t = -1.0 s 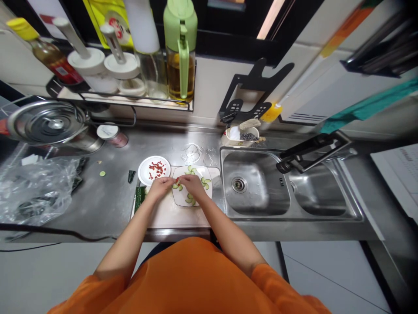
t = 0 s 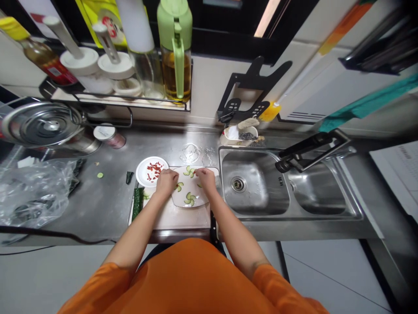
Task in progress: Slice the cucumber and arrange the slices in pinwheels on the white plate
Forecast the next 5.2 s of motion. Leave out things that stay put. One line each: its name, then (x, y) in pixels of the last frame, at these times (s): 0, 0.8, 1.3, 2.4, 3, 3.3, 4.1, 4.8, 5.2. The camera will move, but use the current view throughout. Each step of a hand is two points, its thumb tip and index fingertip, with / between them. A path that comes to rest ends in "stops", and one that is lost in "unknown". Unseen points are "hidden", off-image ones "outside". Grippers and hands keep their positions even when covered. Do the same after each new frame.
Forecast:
left hand: (176, 176)/(179, 179) (189, 172)/(190, 172) (188, 172)/(189, 172) (187, 171)/(189, 172) (170, 172)/(173, 171) (171, 177)/(172, 177) (183, 179)/(185, 178) (199, 185)/(203, 185) (199, 185)/(203, 186)
right hand: (197, 170)/(195, 173) (194, 169)/(192, 170) (195, 170)/(192, 173) (194, 170)/(193, 172) (198, 175)/(195, 177) (183, 178)/(183, 180) (203, 184)/(202, 186) (207, 184)/(205, 187) (207, 185)/(205, 187)

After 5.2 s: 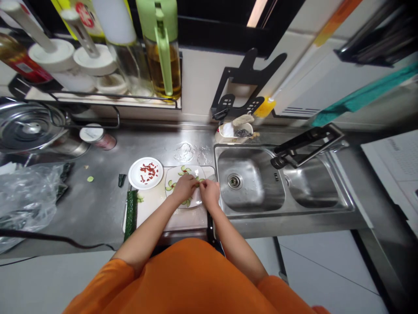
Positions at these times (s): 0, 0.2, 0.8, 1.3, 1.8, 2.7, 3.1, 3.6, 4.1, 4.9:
left hand: (195, 184)/(198, 185) (195, 184)/(198, 185) (198, 184)/(198, 184) (199, 184)/(198, 184) (198, 184)/(198, 184) (184, 180)/(185, 180) (142, 176)/(142, 175) (144, 171)/(143, 171) (158, 177)/(158, 178) (184, 200)/(184, 201)
right hand: (203, 184)/(201, 187) (202, 184)/(201, 186) (204, 184)/(202, 186) (204, 184)/(202, 185) (203, 184)/(200, 184) (206, 183)/(202, 184) (203, 183)/(199, 184) (203, 183)/(199, 184) (201, 185)/(197, 186) (191, 199)/(188, 200)

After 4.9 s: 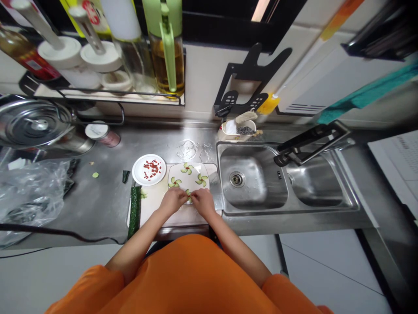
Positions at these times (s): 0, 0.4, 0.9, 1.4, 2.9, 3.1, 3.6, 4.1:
left hand: (187, 196)/(187, 198) (186, 197)/(187, 198) (186, 196)/(187, 197) (186, 196)/(186, 196) (174, 197)/(173, 192) (174, 196)/(173, 192) (172, 197)/(171, 191) (171, 198)/(169, 192)
right hand: (193, 195)/(190, 196) (193, 196)/(191, 198) (193, 195)/(192, 198) (194, 195)/(192, 196) (209, 193)/(208, 187) (209, 193)/(208, 187) (209, 192)/(208, 188) (200, 191)/(202, 184)

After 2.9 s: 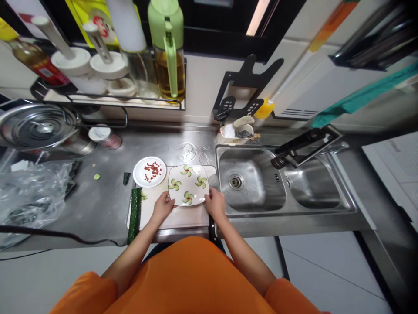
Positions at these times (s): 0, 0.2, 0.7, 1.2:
right hand: (208, 195)/(208, 189) (208, 195)/(208, 189) (208, 194)/(207, 190) (199, 193)/(202, 185)

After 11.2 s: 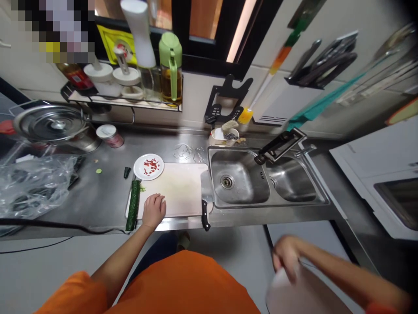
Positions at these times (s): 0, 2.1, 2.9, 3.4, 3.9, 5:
empty white square plate: (302, 292) (183, 150) stops
long green cucumber: (133, 205) (133, 205) (144, 198) (169, 200) (166, 198) (170, 194)
black-handled kitchen knife: (206, 200) (206, 200) (204, 192) (192, 189) (191, 189) (188, 185)
left hand: (164, 202)/(164, 197) (164, 201)/(165, 196) (149, 197)/(147, 188) (177, 198)/(181, 187) (176, 196)/(178, 186) (179, 192)/(183, 185)
right hand: (260, 235)/(261, 234) (196, 155)/(199, 152) (202, 203)/(205, 194) (200, 204)/(196, 196) (198, 203)/(196, 198) (198, 201)/(192, 196)

